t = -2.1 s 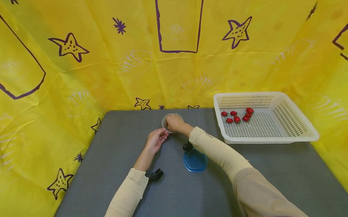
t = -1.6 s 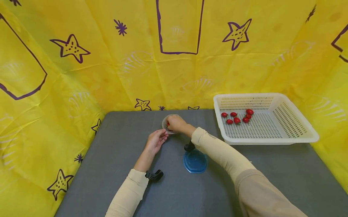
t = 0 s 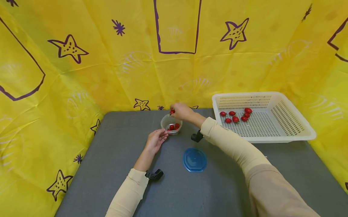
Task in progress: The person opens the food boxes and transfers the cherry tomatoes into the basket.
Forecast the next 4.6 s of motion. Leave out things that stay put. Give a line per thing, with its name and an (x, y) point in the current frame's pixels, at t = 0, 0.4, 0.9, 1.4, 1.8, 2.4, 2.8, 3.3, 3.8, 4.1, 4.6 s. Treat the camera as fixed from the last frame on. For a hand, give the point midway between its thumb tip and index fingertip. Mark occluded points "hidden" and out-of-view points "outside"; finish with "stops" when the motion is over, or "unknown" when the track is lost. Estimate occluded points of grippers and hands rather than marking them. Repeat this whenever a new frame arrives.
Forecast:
red cherry tomato: (172, 112) (178, 104) (184, 97) (192, 92) (199, 91) (210, 92) (216, 93) (222, 94) (227, 95) (230, 95) (236, 95)
right hand: (169, 114) (174, 107) (180, 100) (187, 95) (194, 94) (206, 94) (212, 96) (219, 97) (224, 98) (227, 98) (232, 98)

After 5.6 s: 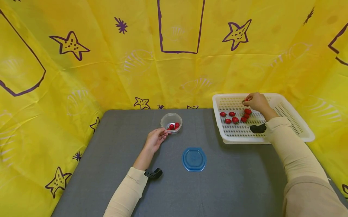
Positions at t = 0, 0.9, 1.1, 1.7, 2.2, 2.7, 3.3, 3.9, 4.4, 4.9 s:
red cherry tomato: (248, 99) (256, 109) (257, 112) stops
right hand: (245, 102) (256, 109) (259, 112) (259, 115) (258, 107) (242, 96) (219, 95) (199, 102) (185, 109) (174, 115)

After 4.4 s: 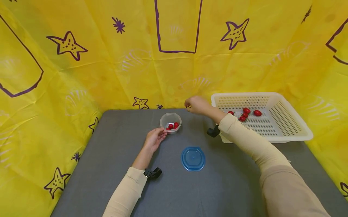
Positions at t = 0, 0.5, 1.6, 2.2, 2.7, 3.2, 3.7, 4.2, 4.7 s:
red cherry tomato: (171, 127) (171, 127) (171, 127) (168, 126) (167, 124) (167, 121) (168, 119) stops
right hand: (184, 108) (173, 115) (166, 126) (165, 125) (165, 125) (164, 124) (164, 121) stops

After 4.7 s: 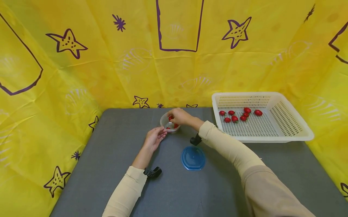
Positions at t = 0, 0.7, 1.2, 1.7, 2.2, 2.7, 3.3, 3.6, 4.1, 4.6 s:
red cherry tomato: (171, 117) (176, 113) (181, 110) (188, 105) (193, 102) (199, 100) (207, 97) (210, 97) (218, 99) (230, 101)
right hand: (166, 119) (172, 117) (178, 113) (185, 107) (189, 104) (196, 101) (204, 98) (207, 98) (215, 100) (227, 101)

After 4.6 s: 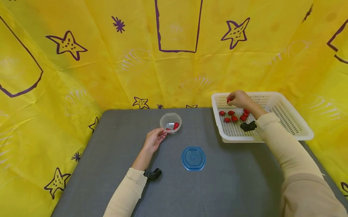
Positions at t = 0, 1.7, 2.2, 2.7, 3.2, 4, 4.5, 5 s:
red cherry tomato: (229, 101) hidden hidden (266, 120) stops

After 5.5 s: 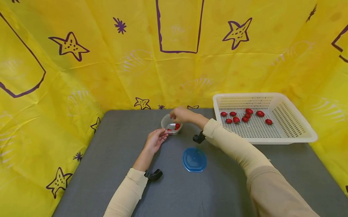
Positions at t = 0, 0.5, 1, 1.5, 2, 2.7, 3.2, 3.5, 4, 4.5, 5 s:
red cherry tomato: (169, 130) (169, 130) (169, 130) (169, 127) (169, 126) (170, 122) (173, 118) (174, 117) (176, 115) (180, 113) (185, 111)
right hand: (170, 121) (166, 127) (165, 130) (165, 130) (165, 129) (166, 125) (169, 121) (170, 120) (172, 118) (177, 115) (182, 113)

